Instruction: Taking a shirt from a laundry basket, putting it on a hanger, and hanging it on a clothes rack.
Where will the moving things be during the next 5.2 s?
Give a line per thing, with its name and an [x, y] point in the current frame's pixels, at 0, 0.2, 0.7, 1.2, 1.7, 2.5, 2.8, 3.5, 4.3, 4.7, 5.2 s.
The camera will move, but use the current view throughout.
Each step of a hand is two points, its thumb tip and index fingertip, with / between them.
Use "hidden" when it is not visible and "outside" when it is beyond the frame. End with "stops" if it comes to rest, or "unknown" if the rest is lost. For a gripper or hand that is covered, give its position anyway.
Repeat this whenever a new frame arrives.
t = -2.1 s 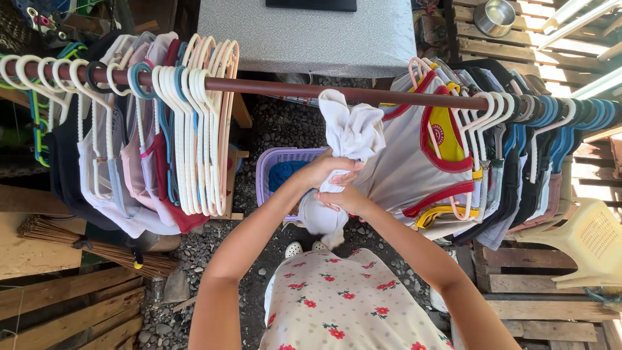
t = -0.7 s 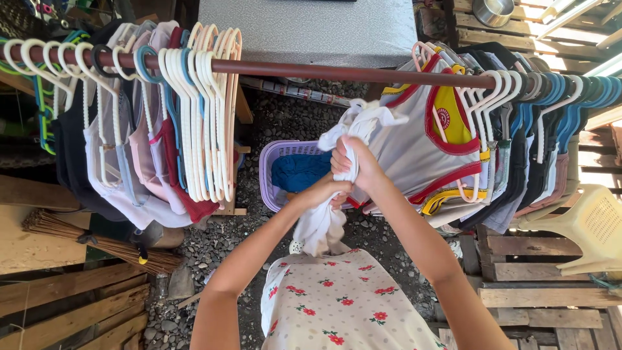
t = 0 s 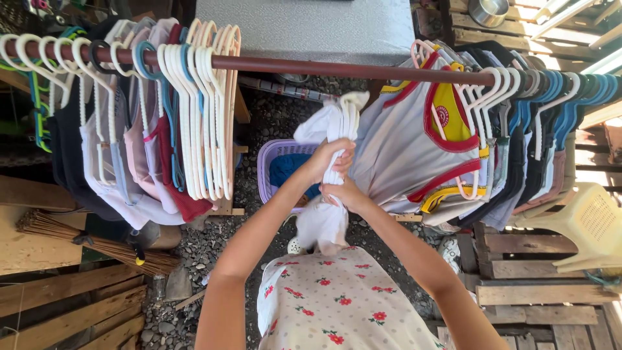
white garment: [333, 173] [336, 175] [334, 187] [345, 174] [329, 167] [342, 174] [340, 174] [331, 164] [338, 166] stops
left hand: [353, 143]/[341, 156] [334, 133]/[362, 147] [351, 194]/[352, 184] [358, 184]/[359, 180] [371, 155]/[368, 169] [348, 204]/[345, 164] [343, 195]/[337, 158] [340, 172]/[337, 148] [360, 157]/[354, 152] [358, 149]/[353, 145] [357, 141]/[356, 152]
right hand: [321, 191]/[333, 198] [324, 191]/[327, 191] [343, 142]/[348, 158] [367, 136]/[336, 141] [335, 194]/[336, 177] [333, 163]/[336, 154] [324, 166]/[328, 162] [345, 166]/[334, 158] [323, 195]/[320, 190] [326, 182]/[328, 196] [340, 182]/[343, 194]

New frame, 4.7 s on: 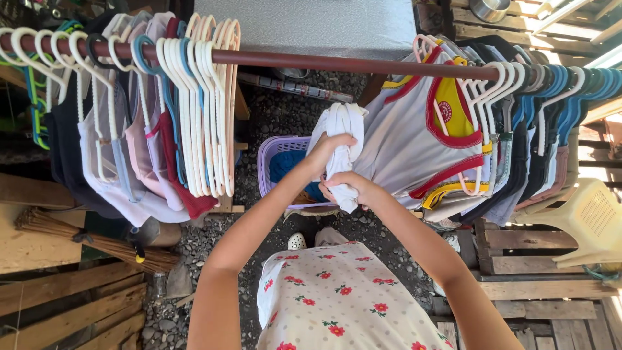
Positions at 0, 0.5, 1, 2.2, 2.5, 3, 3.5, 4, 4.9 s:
white garment: [340, 157] [341, 157] [328, 159] [329, 175] [334, 180] [332, 179] [336, 171] [338, 171] [337, 165]
left hand: [358, 143]/[353, 139] [357, 134]/[356, 146] [341, 131]/[339, 143] [347, 134]/[340, 144] [362, 173]/[362, 181] [299, 135]/[342, 139] [356, 142]/[345, 149] [361, 173]/[356, 186] [356, 147]/[345, 127]
right hand: [326, 176]/[328, 191] [340, 176]/[343, 188] [366, 152]/[325, 168] [323, 183]/[334, 198] [383, 123]/[332, 139] [335, 142]/[342, 165] [325, 185]/[340, 196] [381, 129]/[347, 126] [318, 187]/[321, 167]

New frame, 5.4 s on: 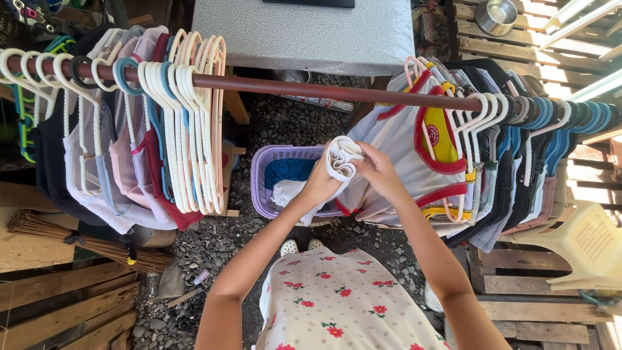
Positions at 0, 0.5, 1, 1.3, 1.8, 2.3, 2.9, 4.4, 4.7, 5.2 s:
left hand: [350, 171]/[345, 147] [336, 168]/[336, 158] [331, 166]/[328, 168] [324, 158]/[329, 165] [313, 146]/[322, 151] [319, 148]/[326, 147] [323, 149]/[325, 151] [325, 155]/[330, 150] stops
right hand: [349, 164]/[349, 146] [339, 163]/[341, 153] [340, 162]/[336, 158] [342, 162]/[338, 158] [345, 164]/[342, 152] [336, 160]/[340, 146] [325, 162]/[331, 159] [339, 159]/[338, 160] [339, 159]/[338, 161] [334, 166]/[334, 162]

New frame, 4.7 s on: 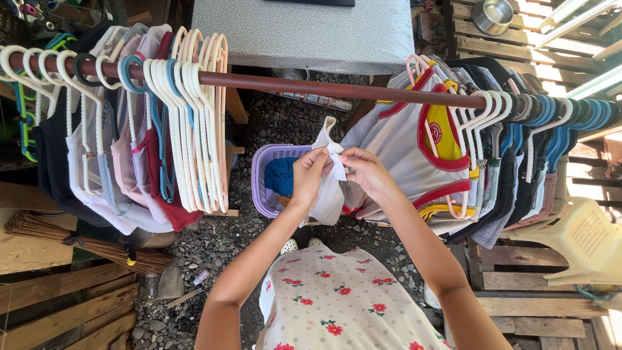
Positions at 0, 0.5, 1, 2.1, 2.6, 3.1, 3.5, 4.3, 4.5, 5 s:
white garment: [328, 181] [328, 181] [327, 181] [344, 165] [352, 169] [326, 162] [327, 155] [353, 159] [347, 171] [331, 185]
left hand: [326, 153]/[331, 149] [325, 154]/[331, 150] [325, 154]/[331, 149] [234, 132]/[245, 134] [234, 146]/[253, 147] [202, 132]/[209, 128] [212, 141]/[214, 124] [202, 153]/[220, 123] [247, 144]/[260, 132] [346, 175]/[334, 138]
right hand: [341, 157]/[340, 159] [336, 164]/[335, 160] [339, 164]/[338, 162] [457, 129]/[455, 127] [473, 128]/[475, 126] [444, 161]/[445, 165] [458, 156]/[455, 165] [507, 162]/[502, 142] [457, 168]/[450, 153] [354, 160]/[364, 172]

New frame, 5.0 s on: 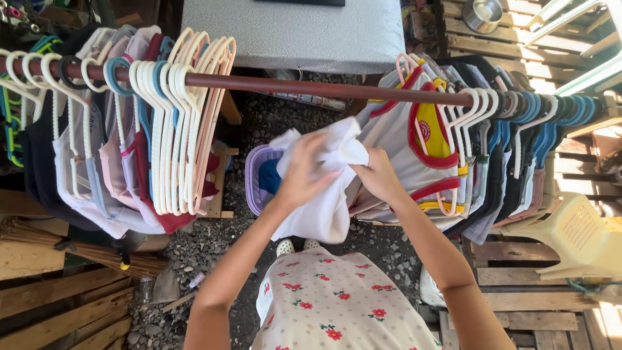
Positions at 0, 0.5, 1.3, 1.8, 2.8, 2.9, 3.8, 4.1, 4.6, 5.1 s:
white garment: [326, 185] [398, 158] [312, 144] [298, 160] [330, 177] [322, 177] [319, 158] [329, 146] [329, 169] [324, 167]
left hand: [340, 174]/[327, 138] [299, 170]/[297, 178] [305, 119]/[309, 123] [270, 129]/[278, 119] [308, 168]/[299, 145] [294, 176]/[297, 153] [270, 161]/[277, 149] [275, 134]/[280, 120] [276, 151]/[276, 144] [268, 145]/[274, 135]
right hand: [348, 160]/[358, 171] [473, 135]/[465, 109] [320, 183]/[338, 144] [322, 182]/[317, 172] [352, 151]/[346, 140] [349, 161]/[350, 143] [371, 169]/[365, 149] [374, 145]/[387, 131] [389, 149]/[389, 155] [386, 156]/[385, 137]

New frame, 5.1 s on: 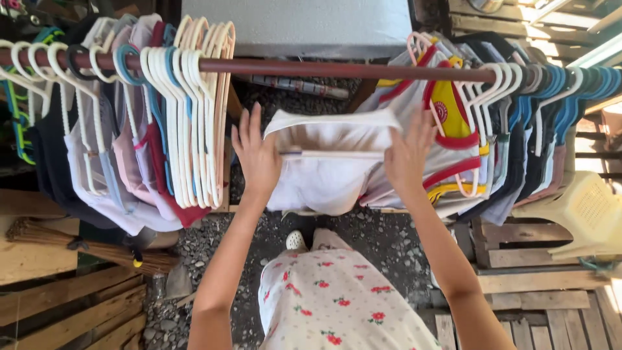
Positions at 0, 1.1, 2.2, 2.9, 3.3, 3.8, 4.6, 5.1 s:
white garment: [328, 160] [326, 142] [328, 159] [332, 151] [332, 163] [345, 174] [330, 141] [349, 142]
left hand: [271, 139]/[277, 129] [279, 129]/[280, 117] [277, 148]/[282, 135] [272, 129]/[277, 109] [284, 159]/[289, 153] [329, 153]/[332, 146] [273, 128]/[284, 126] [298, 134]/[293, 123]
right hand: [391, 147]/[391, 128] [387, 130]/[380, 106] [382, 152]/[374, 133] [397, 131]/[394, 122] [380, 150]/[371, 133] [360, 150]/[348, 141] [392, 133]/[390, 115] [402, 134]/[436, 116]

